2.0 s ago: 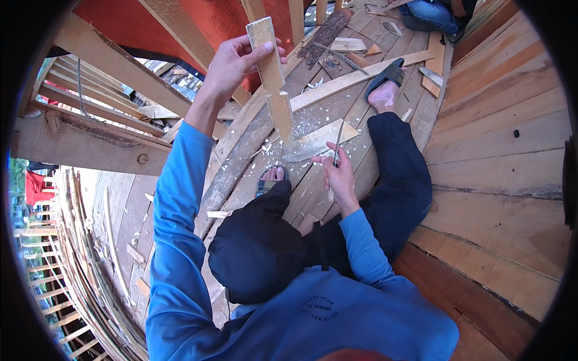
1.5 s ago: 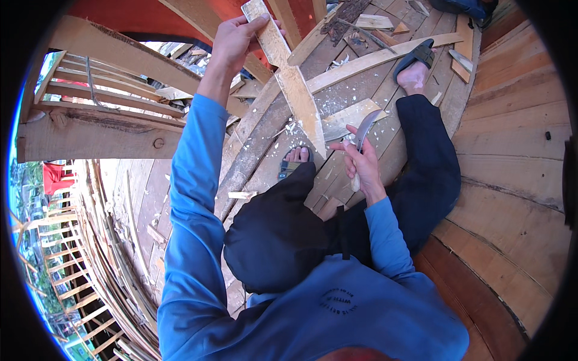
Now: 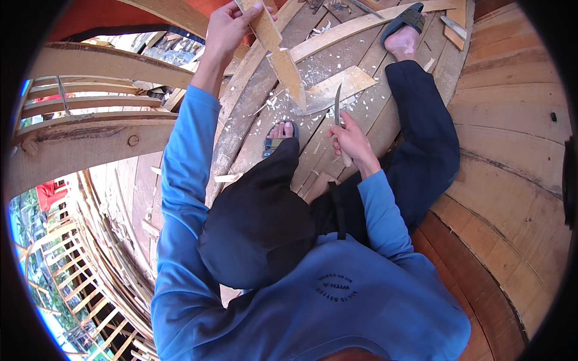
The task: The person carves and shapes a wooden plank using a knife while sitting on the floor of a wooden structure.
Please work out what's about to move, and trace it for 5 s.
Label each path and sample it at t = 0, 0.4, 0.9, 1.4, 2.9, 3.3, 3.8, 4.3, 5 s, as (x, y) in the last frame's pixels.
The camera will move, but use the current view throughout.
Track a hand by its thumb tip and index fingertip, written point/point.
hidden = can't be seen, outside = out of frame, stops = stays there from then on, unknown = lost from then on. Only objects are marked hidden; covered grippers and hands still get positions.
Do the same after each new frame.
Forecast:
notched wooden plank: (277, 52) (289, 54) (289, 61) (290, 61) (289, 60) (296, 60) (298, 60) (299, 60) (280, 96)
curved knife with wooden handle: (339, 125) (323, 109) (313, 97) (314, 97) (324, 83) (320, 40) (322, 43) (322, 45) (348, 58)
left hand: (260, 6)/(266, 5) (282, 18)/(286, 13) (282, 23)/(284, 14) (284, 24)/(285, 15) (281, 29)/(279, 20) (288, 31)/(283, 24) (292, 32)/(286, 26) (294, 29)/(293, 21) (304, 81)/(296, 67)
right hand: (334, 127)/(336, 112) (325, 113)/(322, 97) (314, 98)/(315, 83) (316, 99)/(316, 84) (323, 82)/(321, 65) (316, 37)/(313, 13) (316, 39)/(315, 18) (318, 41)/(314, 20) (332, 51)/(336, 62)

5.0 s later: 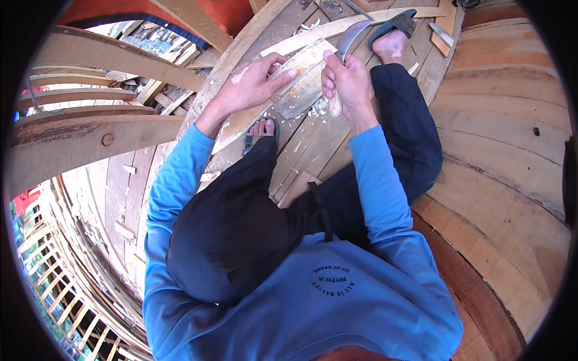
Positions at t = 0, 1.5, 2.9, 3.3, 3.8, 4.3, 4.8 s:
notched wooden plank: (266, 95) (262, 72) (240, 145) (253, 151) (259, 154) (262, 161) (265, 154)
curved knife with wooden handle: (341, 60) (313, 120) (297, 112) (302, 113) (303, 116) stops
left hand: (294, 80)/(284, 64) (262, 65)/(264, 59) (279, 118)/(276, 126) (282, 119)/(263, 119) (288, 125)/(272, 129) (289, 130)/(275, 133) (291, 129)/(277, 134)
right hand: (325, 52)/(329, 63) (315, 126)/(312, 110) (304, 135)/(299, 113) (307, 131)/(303, 111) (311, 135)/(304, 116) (314, 140)/(309, 119) (312, 141)/(307, 118)

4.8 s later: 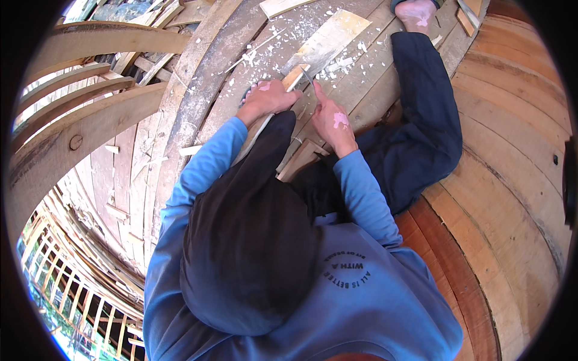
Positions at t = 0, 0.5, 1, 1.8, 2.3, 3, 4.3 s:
curved knife with wooden handle: (313, 82) (311, 82) (312, 79) (311, 75) (313, 82) (309, 78) (306, 73)
left hand: (295, 93)/(277, 97) (285, 94)/(273, 92) (285, 91)/(274, 89) (288, 92)/(279, 90) (284, 94)/(271, 92) stops
right hand: (321, 108)/(316, 81) (319, 107)/(316, 80) (312, 111)/(317, 83) (314, 91)/(319, 78) (321, 103)/(315, 81) (315, 94)/(315, 87) (311, 89)/(312, 81)

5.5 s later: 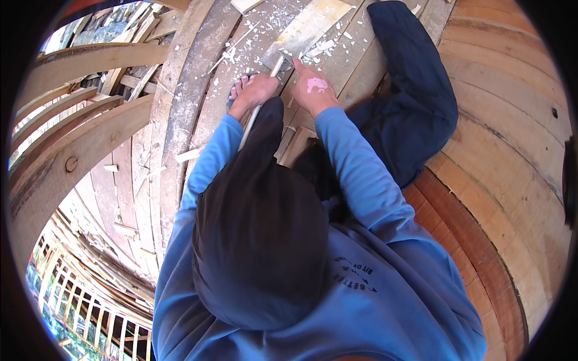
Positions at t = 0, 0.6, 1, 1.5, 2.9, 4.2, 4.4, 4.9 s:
curved knife with wooden handle: (292, 59) (295, 67) (293, 61) (297, 62) (293, 52) (325, 54) (316, 60) (297, 70)
right hand: (300, 81)/(297, 64) (306, 88)/(297, 68) (303, 79)/(299, 64) (305, 81)/(299, 62) (298, 74)/(296, 55) (333, 65)/(323, 51) (322, 71)/(313, 58) (308, 88)/(299, 69)

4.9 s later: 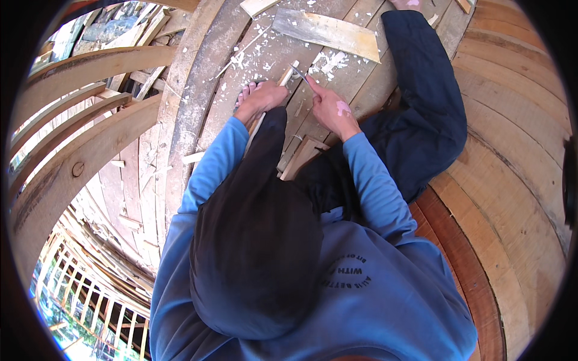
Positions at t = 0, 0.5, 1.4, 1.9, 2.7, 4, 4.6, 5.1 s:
notched wooden plank: (260, 118) (263, 116) (242, 112) (240, 115) (262, 120) (267, 122) (267, 116) (264, 114)
curved knife with wooden handle: (305, 78) (305, 65) (332, 26) (354, 45) (324, 58) (305, 76) (307, 65) (297, 68)
short flat board with gray end: (327, 33) (327, 33) (306, 27) (288, 64) stops
left hand: (284, 94)/(272, 94) (285, 95)/(276, 96) (257, 87)/(251, 102) (258, 85)/(252, 100) (286, 94)/(272, 95) (285, 97)/(276, 96) (288, 95)/(277, 95) (284, 92)/(276, 90)
right hand: (316, 97)/(308, 77) (313, 87)/(311, 68) (330, 54)/(339, 26) (331, 52)/(341, 49) (328, 73)/(323, 52) (316, 96)/(310, 77) (313, 85)/(313, 69) (307, 84)/(307, 73)

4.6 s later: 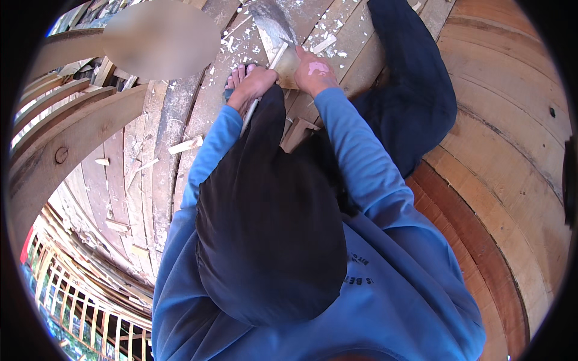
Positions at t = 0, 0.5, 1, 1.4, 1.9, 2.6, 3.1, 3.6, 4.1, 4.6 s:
right hand: (301, 65)/(300, 51) (295, 65)/(295, 55) (297, 73)/(295, 55) (301, 76)/(297, 57) (298, 67)/(298, 57) (301, 73)/(298, 57) (306, 71)/(303, 54) (300, 70)/(301, 59) (299, 71)/(301, 54) (304, 78)/(300, 60)

